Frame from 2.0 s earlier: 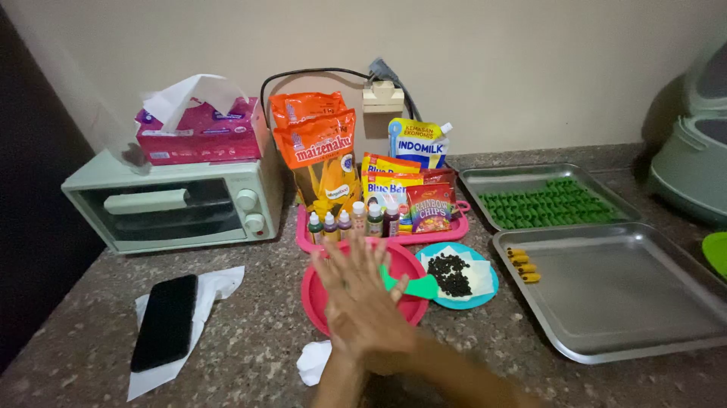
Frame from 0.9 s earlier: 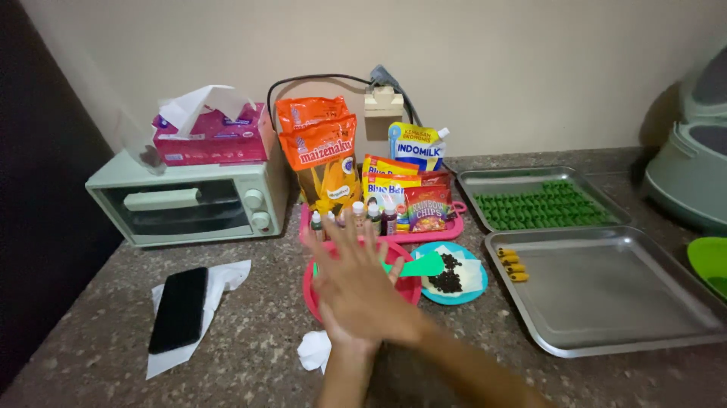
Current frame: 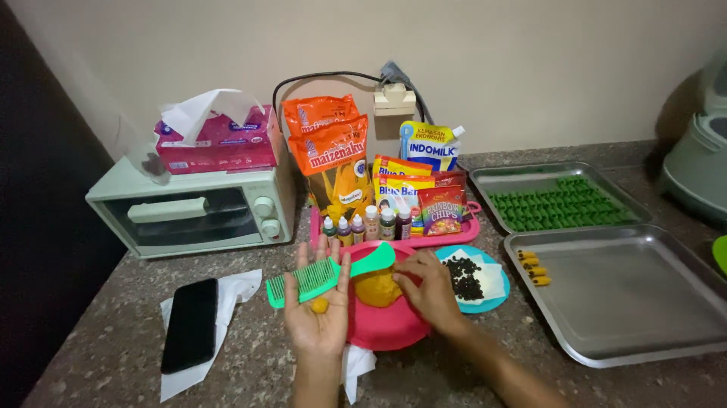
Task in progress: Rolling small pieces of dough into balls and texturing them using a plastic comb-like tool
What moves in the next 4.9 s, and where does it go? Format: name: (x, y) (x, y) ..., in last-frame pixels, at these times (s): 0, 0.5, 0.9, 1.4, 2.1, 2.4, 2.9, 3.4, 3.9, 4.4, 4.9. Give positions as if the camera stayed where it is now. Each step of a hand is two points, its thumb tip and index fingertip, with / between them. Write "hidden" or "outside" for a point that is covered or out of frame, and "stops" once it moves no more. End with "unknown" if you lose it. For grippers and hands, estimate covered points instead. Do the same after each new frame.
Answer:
green plastic comb: (332, 273) (343, 274) (348, 276) (330, 277) (373, 287) (344, 281) (373, 286) (378, 286) (386, 289) (385, 296) (396, 299)
small piece of yellow dough: (319, 305) (331, 304) (337, 308) (321, 309) (361, 322) hidden hidden hidden hidden hidden hidden
left hand: (286, 273)/(303, 243) (299, 273)/(316, 241) (305, 276)/(320, 245) (285, 279)/(301, 247) (333, 285)/(362, 265) (315, 299)/(335, 266) (315, 286)/(351, 251) (327, 288)/(367, 256) (333, 288)/(362, 262) (346, 279)/(379, 240) (366, 282)/(386, 256)
right hand: (393, 275)/(393, 266) (404, 274)/(402, 276) (413, 263)/(408, 262) (399, 266)/(394, 266) (337, 240)/(341, 217) (314, 298)/(320, 255) (331, 267)/(336, 223) (345, 262)/(349, 222) (342, 277)/(343, 230) (363, 238)/(356, 206) (364, 219)/(362, 190)

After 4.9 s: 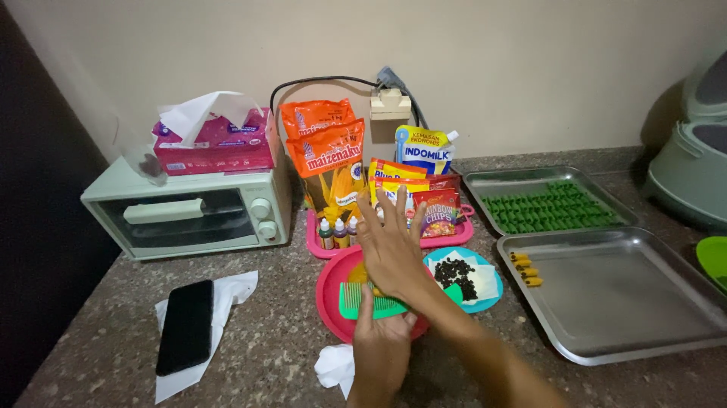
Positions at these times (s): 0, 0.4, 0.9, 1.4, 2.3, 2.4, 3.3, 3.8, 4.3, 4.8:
green plastic comb: (393, 301) (371, 295) (365, 295) (376, 300) (370, 302) (369, 300) (375, 302) (383, 297) (391, 304) (396, 307)
small piece of yellow dough: hidden (359, 296) (362, 315) (367, 320) (361, 291) (360, 290) (363, 291) (360, 290) (373, 293) (378, 297)
left hand: (364, 285)/(383, 259) (336, 282)/(355, 255) (332, 285)/(351, 259) (338, 289)/(355, 265) (344, 285)/(359, 261) (343, 285)/(356, 261) (345, 287)/(359, 264) (344, 288)/(357, 262) (355, 286)/(369, 269) (361, 290)/(375, 271)
right hand: (362, 222)/(360, 194) (365, 284)/(356, 261) (360, 320)/(355, 305) (379, 250)/(383, 252) (363, 296)/(359, 284) (366, 299)/(358, 277) (379, 291)/(373, 278) (407, 262)/(406, 261) (485, 265)/(476, 268) (486, 267)/(480, 277)

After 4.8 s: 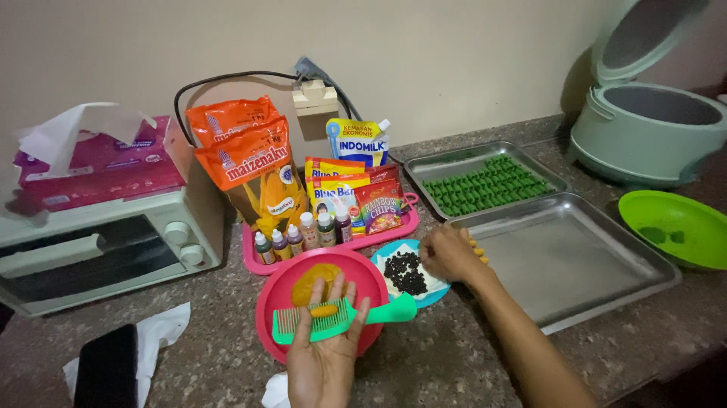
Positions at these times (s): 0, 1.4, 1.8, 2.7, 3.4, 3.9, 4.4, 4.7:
left hand: (302, 307)/(318, 282) (318, 308)/(342, 281) (314, 309)/(331, 287) (294, 309)/(312, 284) stops
right hand: (433, 256)/(429, 266) (325, 306)/(324, 312) (320, 314)/(318, 315) (412, 255)/(406, 254) (429, 258)/(424, 265) (430, 263)/(429, 268) (431, 260)/(431, 269) (395, 251)/(395, 257)

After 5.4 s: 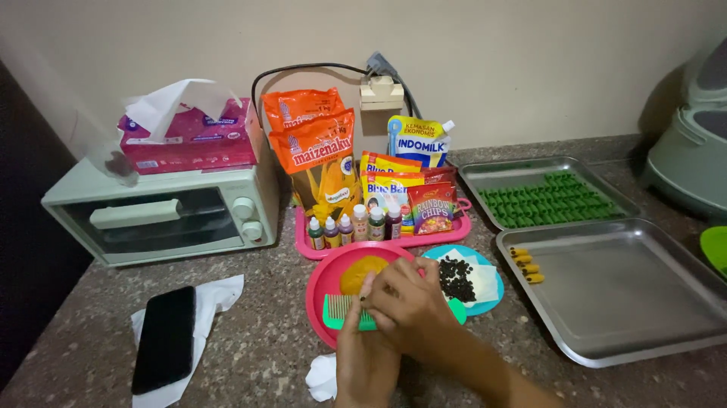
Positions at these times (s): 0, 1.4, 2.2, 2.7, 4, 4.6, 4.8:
green plastic comb: (375, 314) (384, 308) (459, 328) (468, 341) (334, 260) (331, 270) (331, 271)
small piece of yellow dough: hidden (376, 296) (540, 272) (532, 278) (547, 292) stops
left hand: (358, 292)/(377, 271) (352, 290)/(374, 267) (421, 306)/(444, 278) (430, 310)/(454, 292) (291, 256)/(312, 229) (289, 270)/(307, 241) (290, 272)/(309, 244)
right hand: (370, 298)/(369, 304) (379, 307)/(374, 288) (546, 265)/(546, 261) (547, 279)/(544, 281) (415, 280)/(407, 273) (378, 297)/(383, 269) (378, 295)/(379, 270)

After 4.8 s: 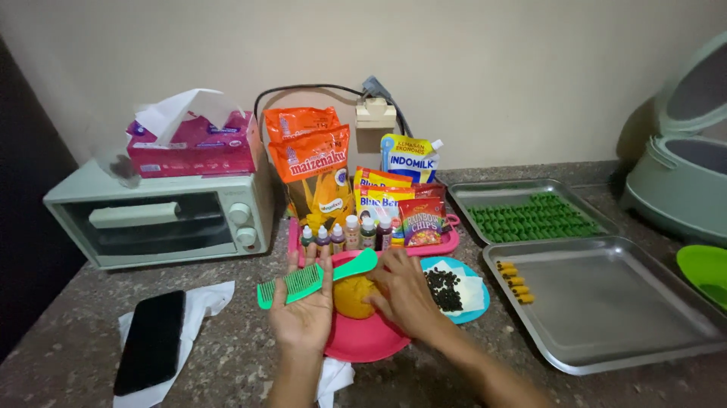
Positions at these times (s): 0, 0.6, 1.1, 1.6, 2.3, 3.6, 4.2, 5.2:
green plastic comb: (317, 278) (311, 278) (333, 277) (307, 274) (309, 279) (310, 275) (333, 278) (378, 292)
small piece of yellow dough: hidden hidden (346, 291) (297, 304) (300, 310) (298, 307) (319, 313) hidden
left hand: (277, 278)/(297, 250) (272, 280)/(288, 254) (297, 274)/(314, 248) (276, 267)/(284, 245) (275, 276)/(284, 251) (275, 274)/(285, 249) (302, 269)/(316, 246) (321, 267)/(347, 238)
right hand: (363, 302)/(364, 277) (366, 298)/(374, 294) (370, 309)/(343, 288) (378, 297)/(368, 288) (353, 297)/(362, 289) (368, 289)/(370, 291) (338, 323)/(324, 308) (267, 325)/(253, 260)

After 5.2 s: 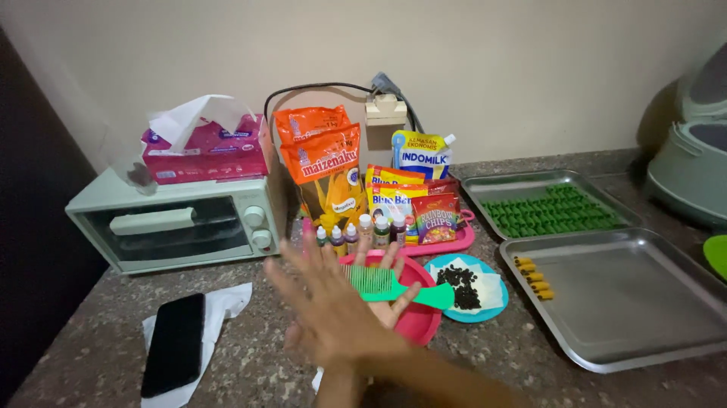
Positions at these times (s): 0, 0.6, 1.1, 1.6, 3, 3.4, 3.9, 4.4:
green plastic comb: (394, 289) (383, 286) (380, 279) (375, 278) (375, 286) (378, 289) (375, 284) (349, 280)
small piece of yellow dough: hidden hidden hidden hidden hidden (355, 318) (353, 314) (334, 314)
left hand: (337, 265)/(362, 236) (323, 269)/(353, 235) (305, 288)/(329, 245) (321, 313)/(303, 265) (324, 271)/(362, 245) (326, 272)/(360, 250) (322, 271)/(360, 248) (295, 275)/(329, 246)
right hand: (288, 326)/(272, 262) (339, 264)/(324, 217) (312, 268)/(303, 227) (307, 283)/(296, 238) (357, 308)/(350, 305) (346, 324)/(340, 311) (360, 311)/(341, 295) (384, 277)/(372, 264)

